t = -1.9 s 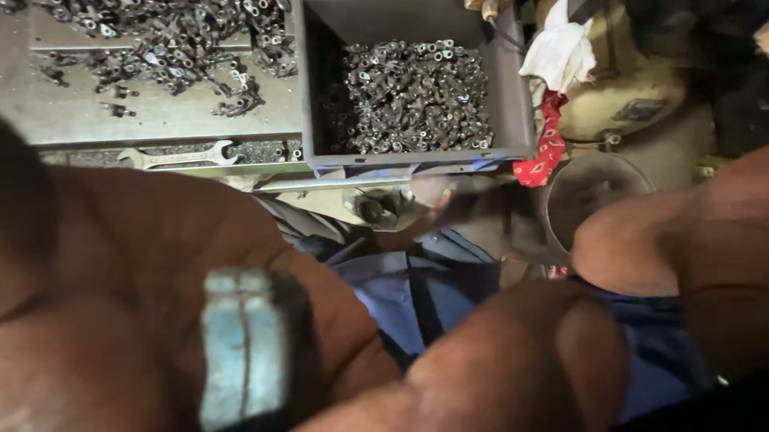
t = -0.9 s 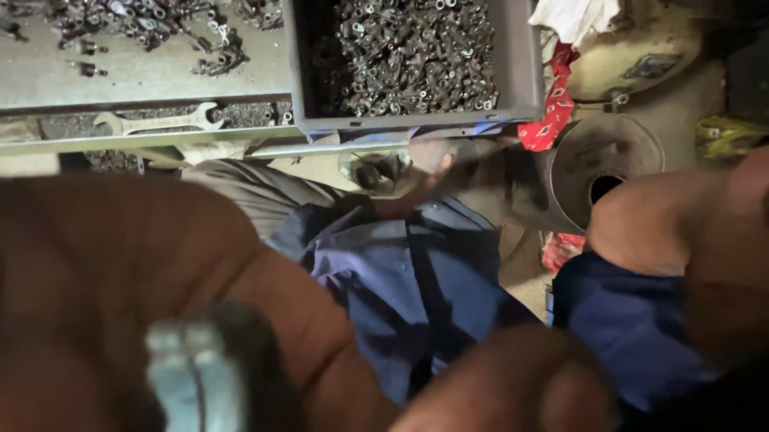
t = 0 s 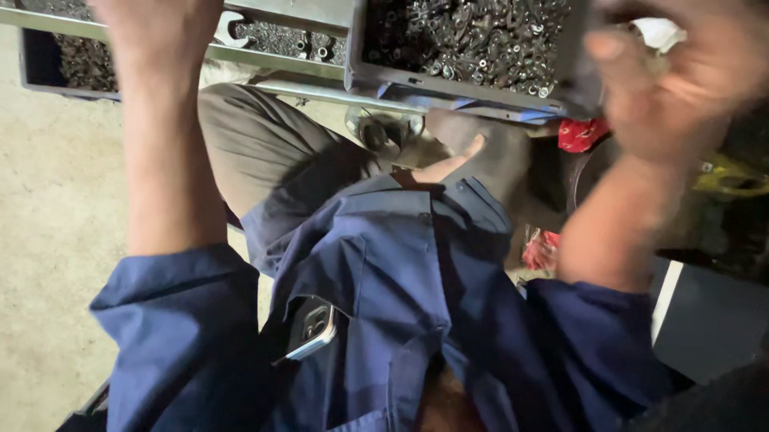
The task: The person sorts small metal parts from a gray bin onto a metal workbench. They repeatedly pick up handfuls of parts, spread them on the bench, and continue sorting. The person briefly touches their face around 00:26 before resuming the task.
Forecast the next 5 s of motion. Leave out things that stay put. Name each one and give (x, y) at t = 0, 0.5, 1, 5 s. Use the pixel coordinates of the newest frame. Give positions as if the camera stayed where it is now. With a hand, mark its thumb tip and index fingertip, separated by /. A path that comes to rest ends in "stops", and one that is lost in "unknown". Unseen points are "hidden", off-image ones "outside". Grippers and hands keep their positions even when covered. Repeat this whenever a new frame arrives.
teal-handled screwdriver: (195, 8) outside outside outside
right hand: (608, 40)/(627, 16) (503, 35)/(512, 25) (509, 35)/(521, 24) unknown

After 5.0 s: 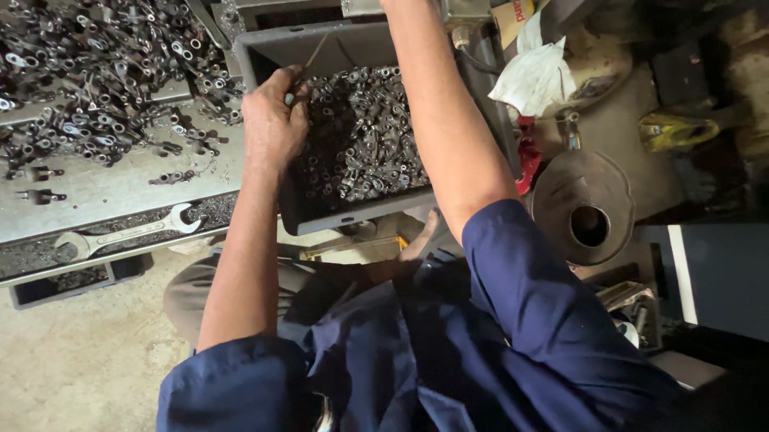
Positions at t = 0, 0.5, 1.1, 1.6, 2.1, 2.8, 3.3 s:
teal-handled screwdriver: (299, 79) (299, 76) (238, 88) (181, 155) (196, 123) (220, 144) (392, 110)
left hand: (303, 87)/(299, 71) (300, 90)/(297, 70) (248, 96)/(247, 78) (193, 173)/(193, 157) (203, 155)/(211, 112) (228, 142)/(225, 134) (393, 136)/(392, 124)

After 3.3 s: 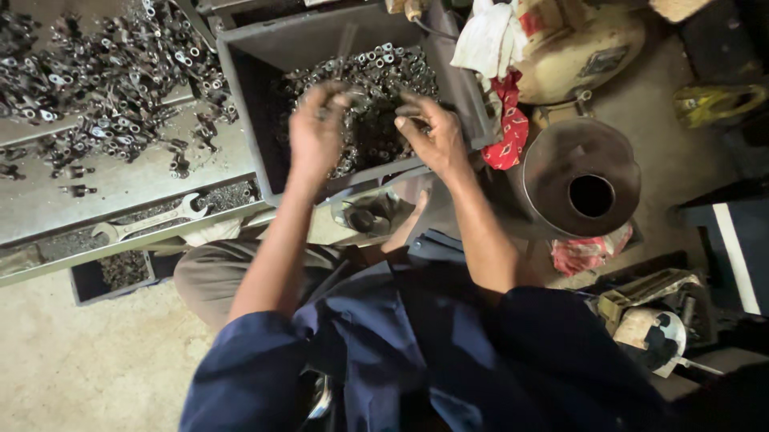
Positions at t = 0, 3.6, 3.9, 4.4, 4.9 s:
teal-handled screwdriver: (339, 74) (227, 77) (167, 171) (156, 161) (154, 159)
left hand: (342, 99)/(343, 89) (233, 70)/(230, 57) (173, 162)/(171, 155) (171, 169)/(169, 158) (166, 162)/(166, 148)

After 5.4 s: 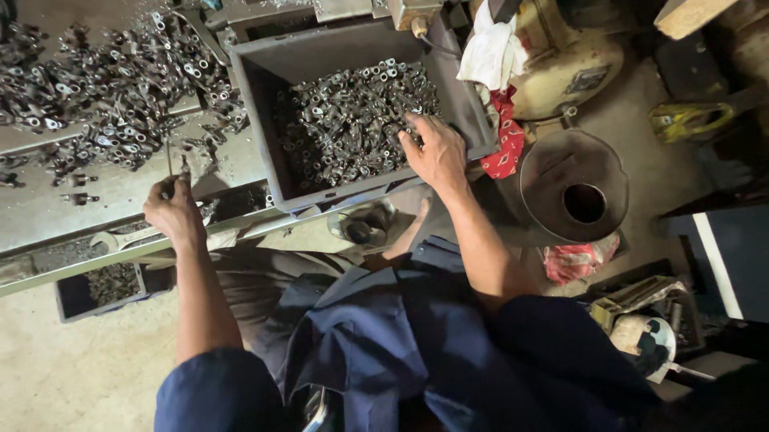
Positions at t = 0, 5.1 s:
teal-handled screwdriver: (169, 174) (281, 85)
left hand: (181, 166)/(174, 167) (281, 96)/(280, 77)
right hand: (402, 132)/(408, 115) (388, 18)/outside

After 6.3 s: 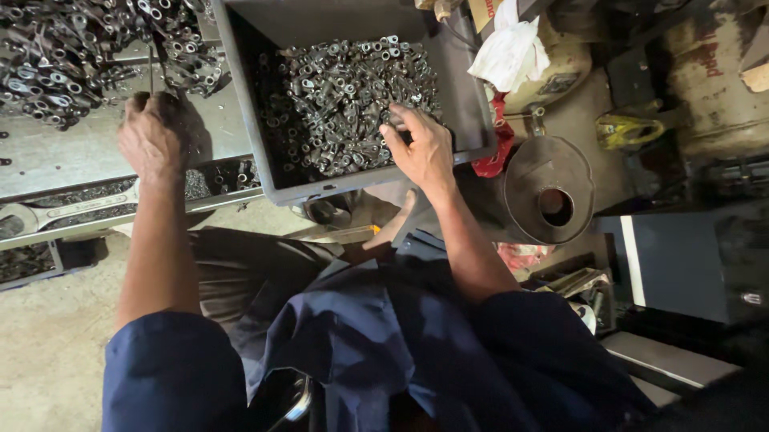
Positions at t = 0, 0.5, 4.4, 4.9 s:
teal-handled screwdriver: (151, 86) (155, 107) (285, 41) (287, 40)
left hand: (153, 98)/(155, 87) (161, 125)/(142, 103) (282, 54)/(276, 49) (281, 60)/(276, 49)

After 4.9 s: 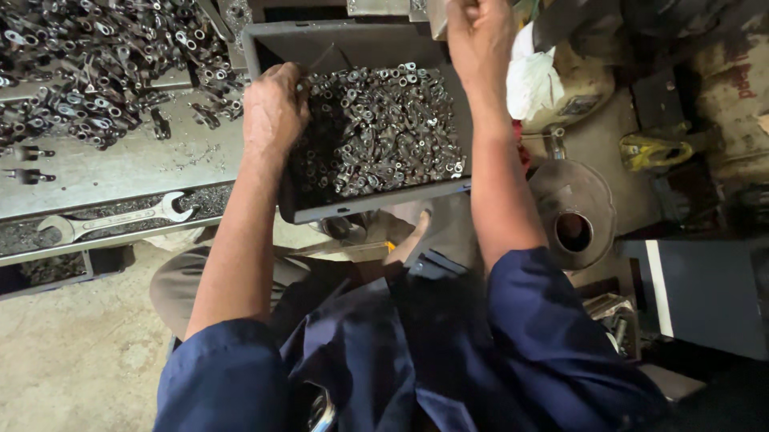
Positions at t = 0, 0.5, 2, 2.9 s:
teal-handled screwdriver: (309, 72) (299, 79) (146, 116) (388, 144)
small metal eyelet part: hidden hidden (186, 133) (409, 160)
left hand: (303, 90)/(299, 80) (297, 95)/(294, 79) (194, 117)/(167, 109) (412, 167)/(402, 155)
right hand: outside/(456, 4) (441, 37)/outside (416, 155)/(424, 138) (403, 171)/(403, 151)

